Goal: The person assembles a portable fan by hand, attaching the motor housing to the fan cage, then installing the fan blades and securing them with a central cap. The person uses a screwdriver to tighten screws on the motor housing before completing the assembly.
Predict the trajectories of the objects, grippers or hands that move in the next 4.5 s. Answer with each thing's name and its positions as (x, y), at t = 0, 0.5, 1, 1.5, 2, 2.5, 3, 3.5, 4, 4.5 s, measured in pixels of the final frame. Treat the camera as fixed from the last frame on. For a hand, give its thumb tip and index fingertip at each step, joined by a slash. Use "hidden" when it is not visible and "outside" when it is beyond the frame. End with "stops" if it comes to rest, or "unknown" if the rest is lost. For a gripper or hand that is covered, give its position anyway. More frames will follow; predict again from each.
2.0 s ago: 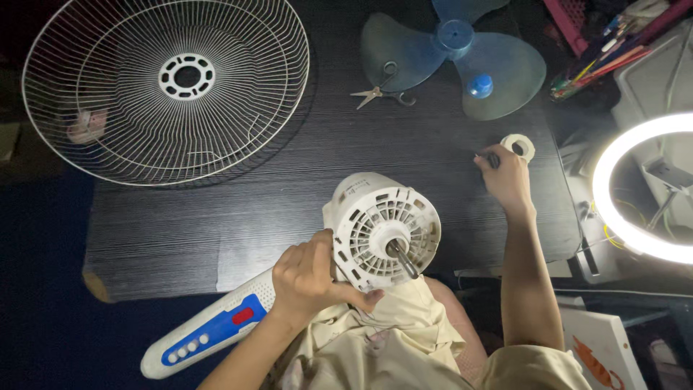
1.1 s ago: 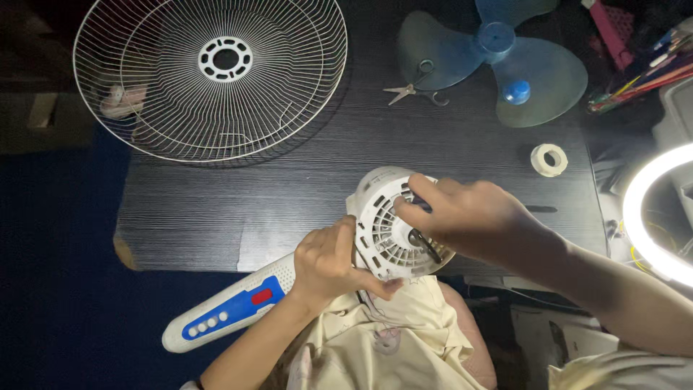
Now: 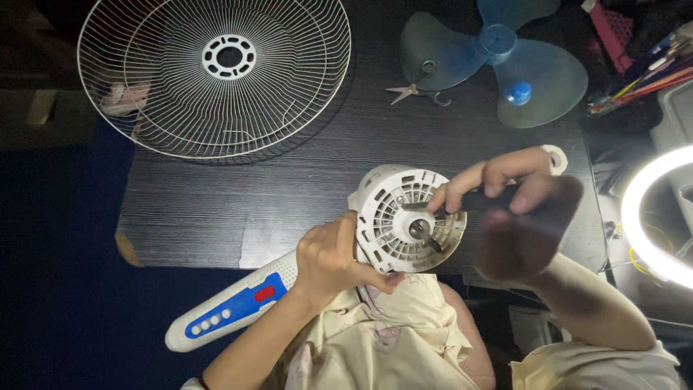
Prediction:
black-handled screwdriver: (474, 202) (462, 205) (467, 205) (451, 229) (466, 221) (465, 222) (425, 205) (429, 208) (423, 202) (408, 202)
left hand: (411, 279)/(353, 219) (409, 278)/(351, 217) (409, 279)/(352, 218) (410, 280)/(351, 217) (408, 275)/(350, 217) (410, 276)/(349, 217) (406, 271)/(350, 213) (406, 270)/(348, 210) (407, 269)/(351, 213) (402, 264)/(343, 207)
right hand: (486, 213)/(511, 196) (456, 212)/(491, 214) (476, 202)/(490, 201) (447, 236)/(455, 247) (448, 242)/(474, 234) (450, 231)/(478, 235) (439, 221)/(437, 190) (413, 244)/(414, 214) (428, 232)/(405, 207) (407, 233)/(396, 216)

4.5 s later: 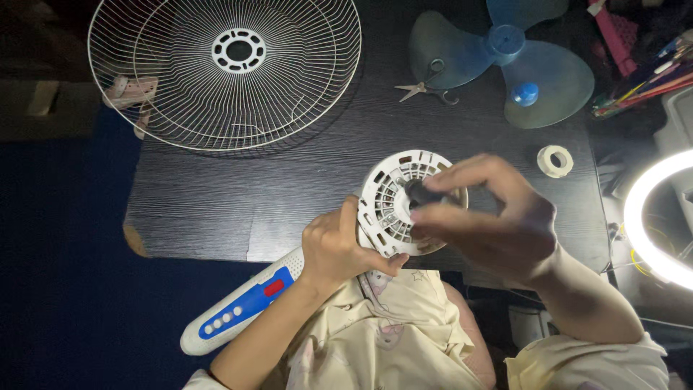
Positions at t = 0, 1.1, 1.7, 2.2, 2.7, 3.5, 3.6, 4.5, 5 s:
white fan body with motor housing and blue control panel: (368, 213) (364, 213) (360, 210) (356, 210) (360, 213) (372, 187) stops
black-handled screwdriver: (426, 194) (422, 178) (408, 180) (394, 178) (601, 128) (500, 160) (493, 153) (492, 146) (492, 146)
round white wire fan cage: (238, 51) (238, 51) (238, 51) (238, 51) (238, 51) (238, 51) (238, 51) outside (434, 114)
left hand: (412, 258)/(354, 201) (408, 252)/(351, 200) (402, 250)/(346, 196) (399, 250)/(347, 201) (399, 246)/(351, 204) (364, 164)/(359, 120) (331, 130)/(313, 85) (278, 151)/(288, 137) (332, 376)/(322, 356)
right hand: (423, 225)/(414, 207) (443, 187)/(424, 152) (403, 198)/(390, 193) (386, 180)/(370, 157) (581, 126)/(623, 103) (479, 170)/(468, 149) (478, 167)/(466, 144) (529, 143)/(546, 102) outside

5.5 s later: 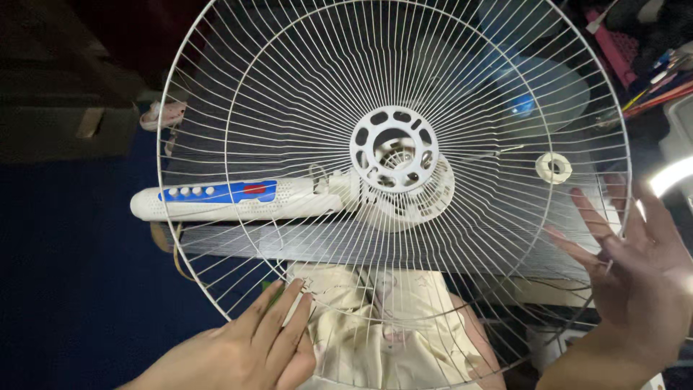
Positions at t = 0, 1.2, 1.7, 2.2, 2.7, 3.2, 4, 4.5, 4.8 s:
round white wire fan cage: (393, 148) (406, 170) (415, 168) (408, 173) (410, 174) (413, 172) (412, 179) stops
white plastic ring nut: (553, 167) (553, 167) (553, 167) (553, 167) (553, 167) (551, 166) (439, 157) (419, 174) (418, 174)
left hand: (299, 345)/(291, 328) (299, 304)/(294, 286) (289, 314)/(276, 219) (304, 211)/(289, 149) (328, 186)/(313, 136) (296, 181)/(281, 130) (396, 240)/(409, 56) (404, 238)/(423, 105) (402, 237)/(419, 109)
right hand: (607, 236)/(640, 179) (591, 261)/(596, 234) (600, 162)/(592, 149) (545, 108)/(563, 93) (524, 109)/(538, 95) (533, 169)/(567, 144) (446, 194)/(471, 97) (424, 199)/(435, 119) (425, 201)/(438, 113)

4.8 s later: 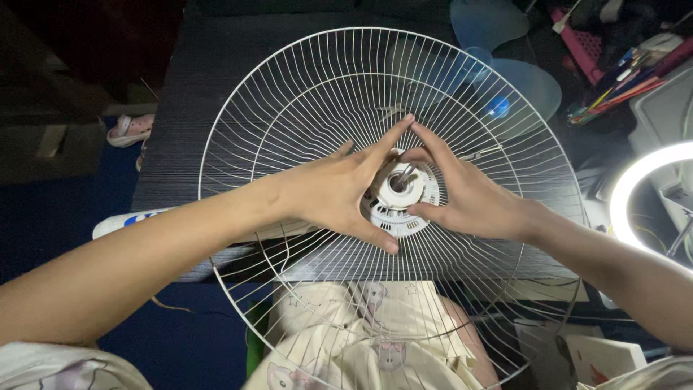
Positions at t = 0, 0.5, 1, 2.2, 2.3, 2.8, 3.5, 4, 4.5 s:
left hand: (390, 252)/(399, 117) (390, 255)/(395, 127) (392, 250)/(399, 128) (383, 236)/(382, 136) (383, 236)/(381, 139) (380, 241)/(381, 146) (385, 243)/(391, 146) (381, 243)/(385, 145) (380, 241)/(383, 141)
right hand: (411, 211)/(418, 120) (425, 199)/(410, 119) (410, 211)/(411, 127) (403, 215)/(404, 110) (403, 218)/(397, 115) (398, 221)/(392, 127) (402, 220)/(389, 130) (405, 219)/(414, 104) (414, 206)/(395, 117)

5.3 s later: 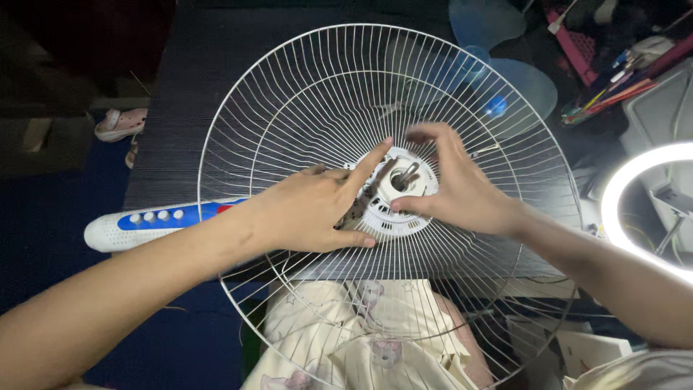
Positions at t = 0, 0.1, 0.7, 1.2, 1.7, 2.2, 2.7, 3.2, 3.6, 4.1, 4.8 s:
left hand: (377, 245)/(382, 140) (375, 245)/(380, 140) (378, 238)/(377, 136) (393, 217)/(399, 112) (384, 199)/(401, 109) (382, 200)/(404, 110) (373, 206)/(394, 117) (384, 213)/(393, 115) (383, 205)/(387, 115) (382, 202)/(400, 117) (374, 189)/(407, 119)
right hand: (395, 213)/(410, 131) (402, 212)/(399, 156) (394, 217)/(389, 108) (404, 213)/(425, 108) (401, 213)/(407, 122) (399, 215)/(406, 130) (399, 218)/(390, 164) (415, 216)/(393, 161) (431, 212)/(411, 139) (415, 212)/(401, 153) (411, 213)/(402, 176)

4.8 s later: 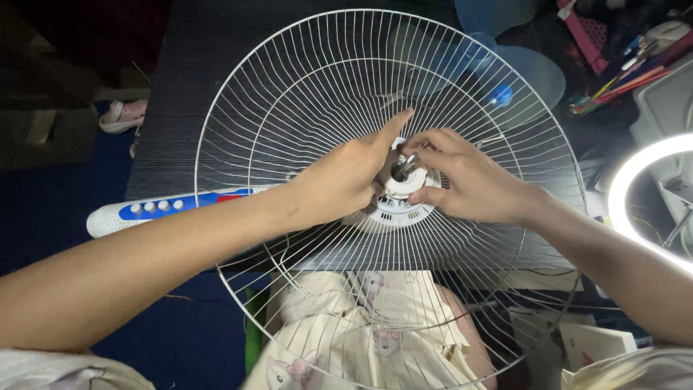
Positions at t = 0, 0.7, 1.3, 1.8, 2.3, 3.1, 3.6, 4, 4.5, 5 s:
left hand: (374, 181)/(407, 109) (371, 183)/(402, 109) (380, 196)/(404, 122) (384, 211)/(396, 120) (375, 231)/(378, 116) (373, 229)/(381, 117) (374, 231)/(381, 119) (374, 232)/(381, 121) (374, 231)/(386, 114) (376, 233)/(382, 113)
right hand: (411, 205)/(403, 168) (417, 196)/(392, 156) (426, 186)/(405, 142) (417, 199)/(402, 147) (427, 202)/(408, 126) (403, 206)/(397, 148) (419, 200)/(390, 154) (408, 210)/(394, 147) (407, 211)/(391, 134) (409, 208)/(405, 112)

